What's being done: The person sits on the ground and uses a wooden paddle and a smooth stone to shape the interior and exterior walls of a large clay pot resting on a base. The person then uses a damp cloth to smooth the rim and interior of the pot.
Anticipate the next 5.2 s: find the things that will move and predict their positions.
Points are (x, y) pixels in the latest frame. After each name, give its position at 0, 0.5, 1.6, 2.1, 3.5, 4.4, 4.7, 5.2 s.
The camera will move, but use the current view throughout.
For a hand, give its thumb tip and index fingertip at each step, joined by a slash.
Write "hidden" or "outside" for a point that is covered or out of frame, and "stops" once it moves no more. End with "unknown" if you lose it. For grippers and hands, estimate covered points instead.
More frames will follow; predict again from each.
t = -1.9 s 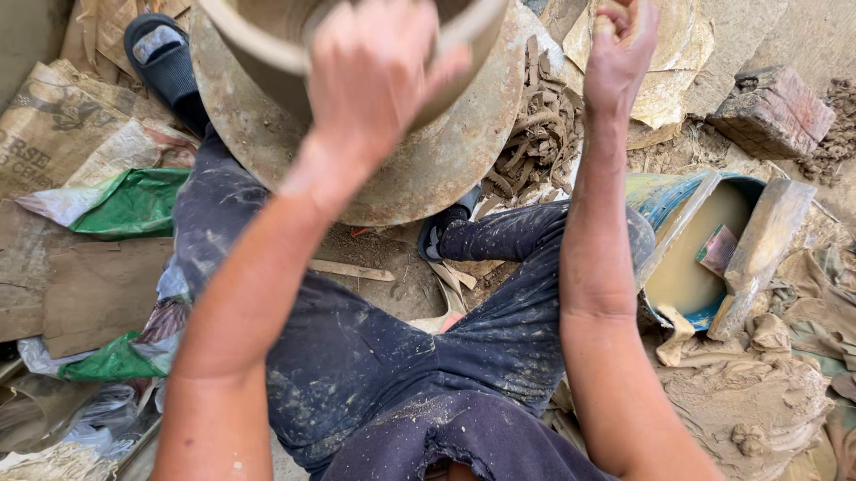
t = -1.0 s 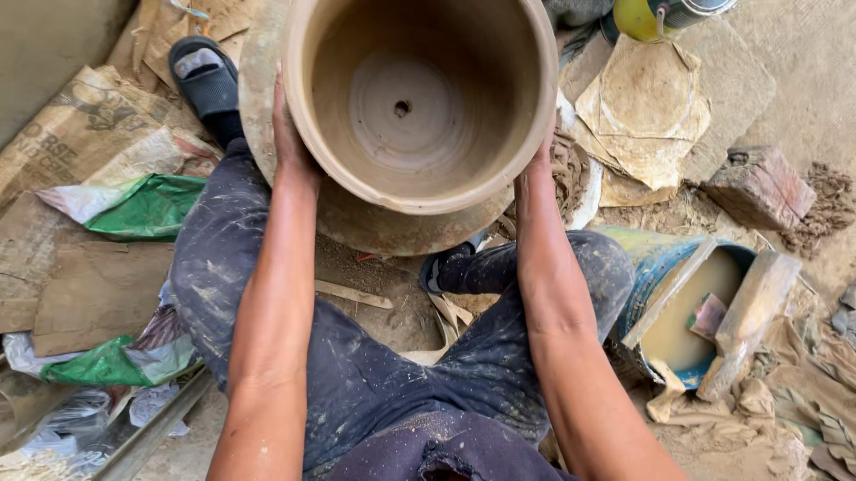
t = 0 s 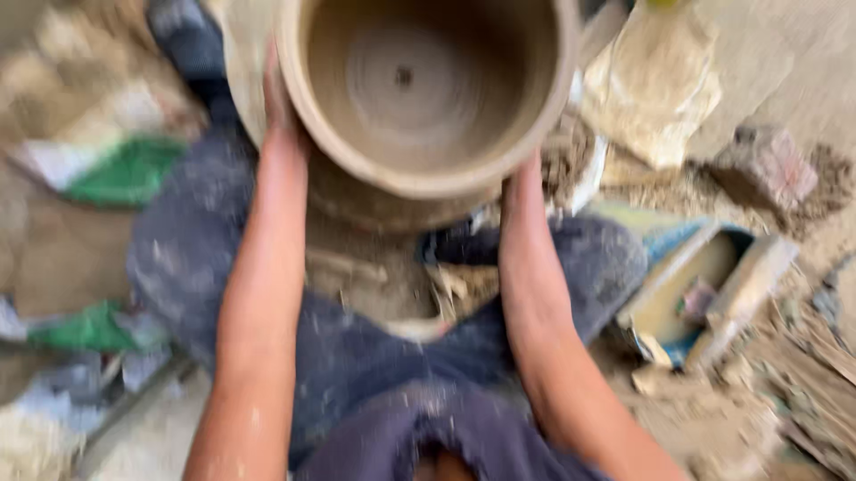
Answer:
large clay pot: (425, 73) (431, 63) (434, 42) (428, 57) (425, 56) (428, 43) (436, 70) (420, 40)
left hand: (266, 12)/(309, 4) (276, 52)/(311, 38) outside (260, 41)/(285, 19) outside outside (315, 30)/outside (300, 36)/outside
right hand: (556, 49)/(532, 29) (593, 75)/(559, 37) (558, 50)/(545, 30) (578, 39)/(563, 8) (561, 58)/(559, 20) (560, 27)/outside (540, 86)/(580, 12) (618, 97)/(674, 60)

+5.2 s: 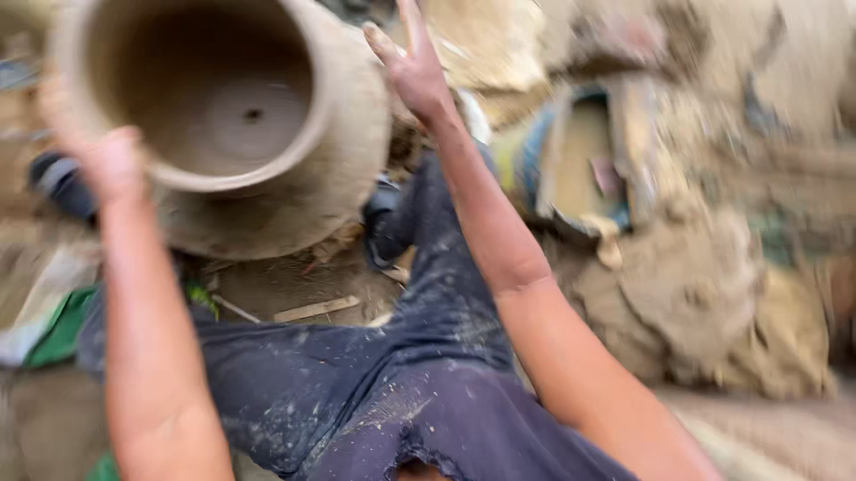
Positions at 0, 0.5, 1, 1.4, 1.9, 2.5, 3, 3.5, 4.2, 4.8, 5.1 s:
wooden paddle: (637, 144) (637, 144) (599, 162) (559, 233) (580, 227) (651, 138) (215, 264) (383, 66) (448, 105) (402, 97) (435, 108)
smooth round stone: hidden hidden hidden (241, 357) (245, 348) (173, 395) (205, 337) (267, 224) (220, 100) (235, 106) (245, 81)
left hand: (130, 138)/(58, 72) (55, 139)/outside (9, 412)/outside (229, 370)/(224, 364) (259, 330)/(227, 348) (147, 416)/(156, 393) (38, 312)/(96, 248) (185, 206)/(240, 167) (198, 45)/(215, 68) (231, 59)/(249, 75) (236, 45)/(252, 66)
right hand: (378, 46)/(401, 0) (605, 184)/(656, 152) (553, 190)/(563, 147) (369, 281)/(359, 262) (518, 262)/(517, 260) (600, 233)/(617, 207) (370, 242)/(315, 236) (421, 167)/(452, 90) (405, 130)/(415, 116) (344, 164)/(352, 137) (360, 139)/(359, 144)

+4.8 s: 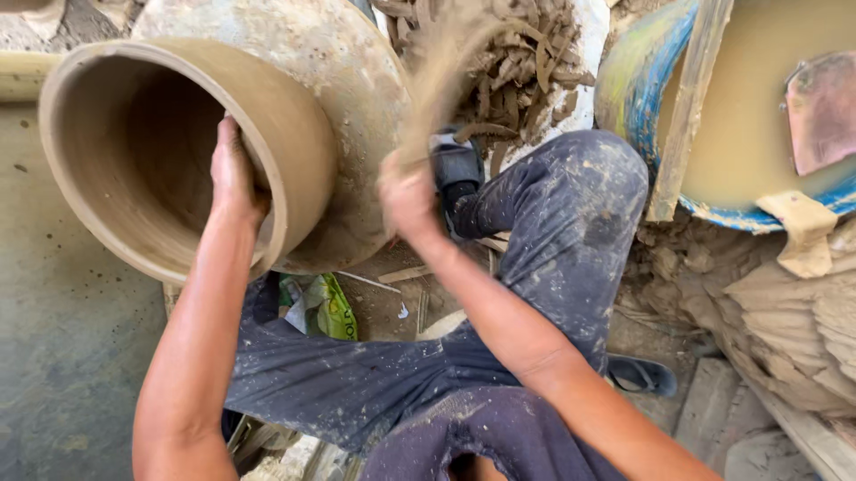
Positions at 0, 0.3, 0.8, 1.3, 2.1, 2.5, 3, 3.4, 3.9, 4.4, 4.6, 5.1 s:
wooden paddle: (441, 73) (498, 67) (293, 101) (412, 96) (480, 101) (293, 96) (346, 104) (383, 113) (314, 113) (371, 103) (266, 103) (410, 107)
smooth round stone: (254, 163) (244, 145) (251, 173) (237, 179) (254, 178) (248, 173) (238, 165) (230, 177) (236, 174) (240, 171) (243, 171) (228, 171)
left hand: (231, 112)/(264, 107) (218, 110)/(255, 107) (200, 121)/(240, 111) (188, 138)/(231, 130) (241, 126)/(267, 124) (228, 124)/(260, 116) (198, 136)/(236, 128) (191, 142)/(229, 130) (233, 128)/(260, 122) (207, 133)/(239, 125) (200, 134)/(235, 126) (185, 137)/(225, 127)
right hand: (383, 189)/(389, 146) (399, 146)/(403, 147) (365, 213)/(347, 134) (365, 198)/(363, 163) (405, 165)/(414, 157) (363, 206)/(371, 141) (363, 207)/(356, 166) (354, 218)/(356, 145) (378, 205)/(383, 151) (366, 186)/(374, 137) (361, 205)/(350, 151) (357, 197)/(355, 164)

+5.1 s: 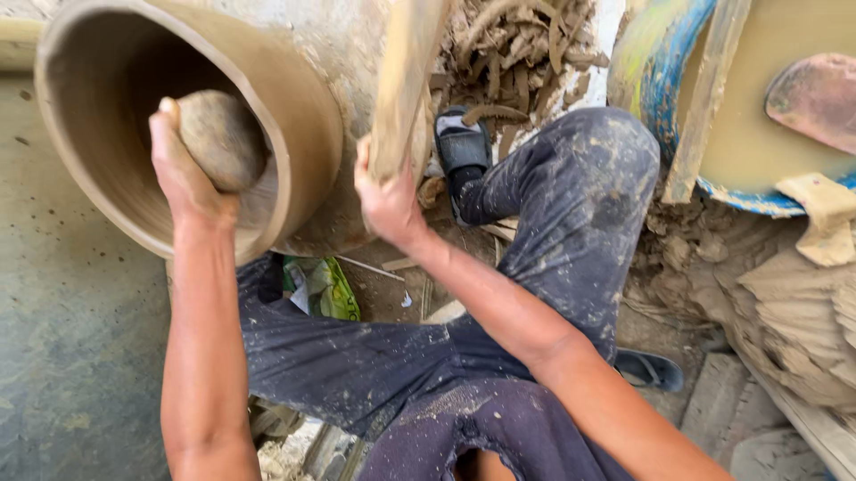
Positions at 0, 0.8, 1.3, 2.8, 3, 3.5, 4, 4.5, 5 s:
wooden paddle: (408, 73) (406, 80) (309, 64) (385, 66) (245, 97) (311, 90) (434, 70) (238, 95) (311, 98)
smooth round stone: (219, 140) (245, 141) (224, 138) (213, 124) (242, 157) (237, 147) (232, 136) (239, 158) (234, 147)
left hand: (172, 104)/(214, 94) (215, 102)/(249, 92) (171, 87)/(212, 79) (160, 93)/(207, 83) (183, 108)/(221, 101) (227, 86)/(259, 83) (192, 101)/(227, 98) (182, 111)/(215, 105) (235, 107)/(263, 103)
right hand: (354, 170)/(351, 134) (366, 166)/(372, 137) (351, 179)/(345, 104) (348, 163)/(350, 97) (346, 207)/(332, 129) (368, 182)/(367, 114) (358, 174)/(370, 128) (341, 198)/(321, 116) (369, 202)/(372, 130)

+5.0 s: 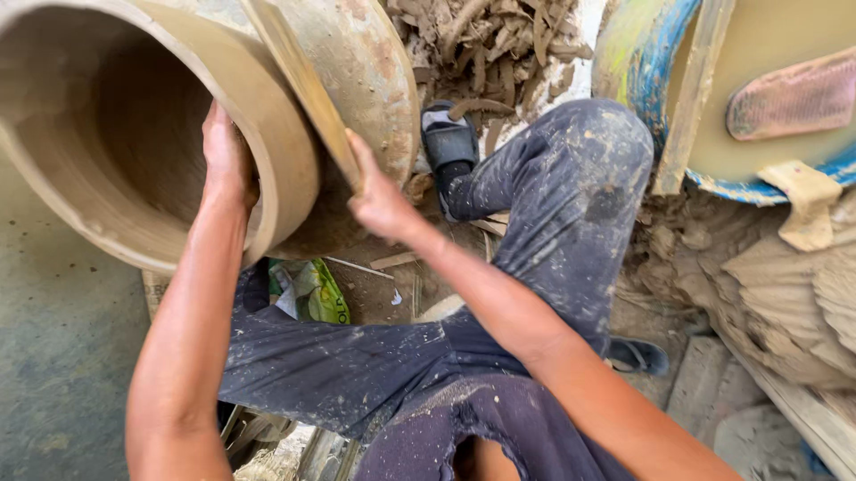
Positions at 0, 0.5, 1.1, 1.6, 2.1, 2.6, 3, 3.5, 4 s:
wooden paddle: (302, 83) (423, 57) (265, 72) (398, 49) (257, 62) (270, 71) (306, 77) (444, 62) (242, 82)
smooth round stone: (221, 135) (215, 124) (210, 115) (215, 104) (226, 126) (212, 118) (247, 145) (211, 136) (233, 146)
left hand: (219, 91)/(250, 87) (163, 77)/(205, 69) (145, 85)/(192, 73) (183, 76)/(226, 73) (176, 81)/(209, 72) (157, 84)/(198, 75) (204, 89)/(236, 85) (164, 98)/(198, 94) (167, 98)/(203, 94)
right hand: (363, 193)/(366, 117) (359, 149)/(369, 117) (349, 179)/(329, 90) (373, 162)/(390, 100) (359, 184)/(340, 107) (344, 169)/(328, 79) (349, 163)/(345, 101) (359, 177)/(371, 101) (344, 196)/(326, 112)

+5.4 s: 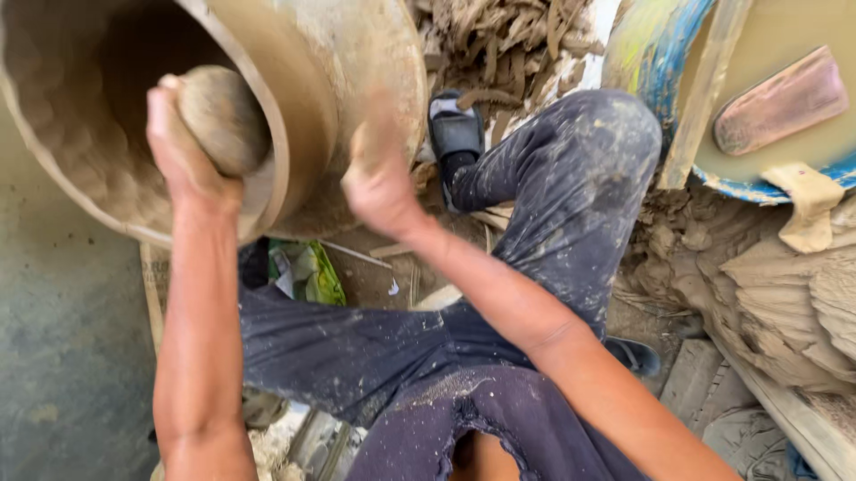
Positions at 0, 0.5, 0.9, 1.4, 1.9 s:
wooden paddle: (374, 67) (516, 69) (284, 70) (324, 65) (453, 38)
smooth round stone: (222, 120) (230, 130) (240, 118) (211, 112) (209, 115)
left hand: (170, 85)/(204, 82) (200, 90)/(225, 90) (195, 82)/(224, 76) (159, 74)/(204, 66) (152, 62)/(191, 58)
right hand: (346, 161)/(351, 112) (376, 155)/(384, 125) (352, 170)/(359, 118) (350, 193)/(338, 111) (402, 111)/(409, 80)

